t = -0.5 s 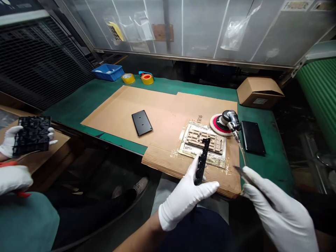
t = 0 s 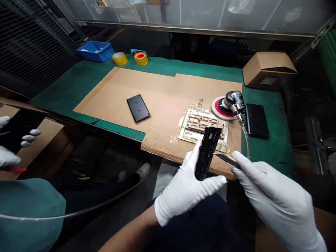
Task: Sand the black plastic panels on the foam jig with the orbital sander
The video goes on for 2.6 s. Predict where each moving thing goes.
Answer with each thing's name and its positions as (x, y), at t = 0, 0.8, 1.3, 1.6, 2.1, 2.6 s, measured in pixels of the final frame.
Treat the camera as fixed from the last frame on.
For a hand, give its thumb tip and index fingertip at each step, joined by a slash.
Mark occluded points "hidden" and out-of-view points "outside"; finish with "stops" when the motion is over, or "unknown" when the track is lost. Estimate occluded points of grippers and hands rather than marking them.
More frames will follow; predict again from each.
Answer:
black plastic panel: (205, 161) (202, 161) (195, 169) (195, 160) (201, 138) (197, 124)
slim metal trimming knife: (231, 162) (257, 157) (264, 155) (264, 155) stops
left hand: (229, 179)/(210, 139) (232, 172)/(217, 149) (200, 166)/(219, 169) (206, 167)/(216, 154) (191, 124)/(199, 118) (177, 126)/(172, 117)
right hand: (239, 175)/(234, 155) (234, 188)/(224, 168) (264, 157)/(266, 154) (237, 162)/(247, 140) (192, 134)/(186, 123) (197, 136)/(194, 119)

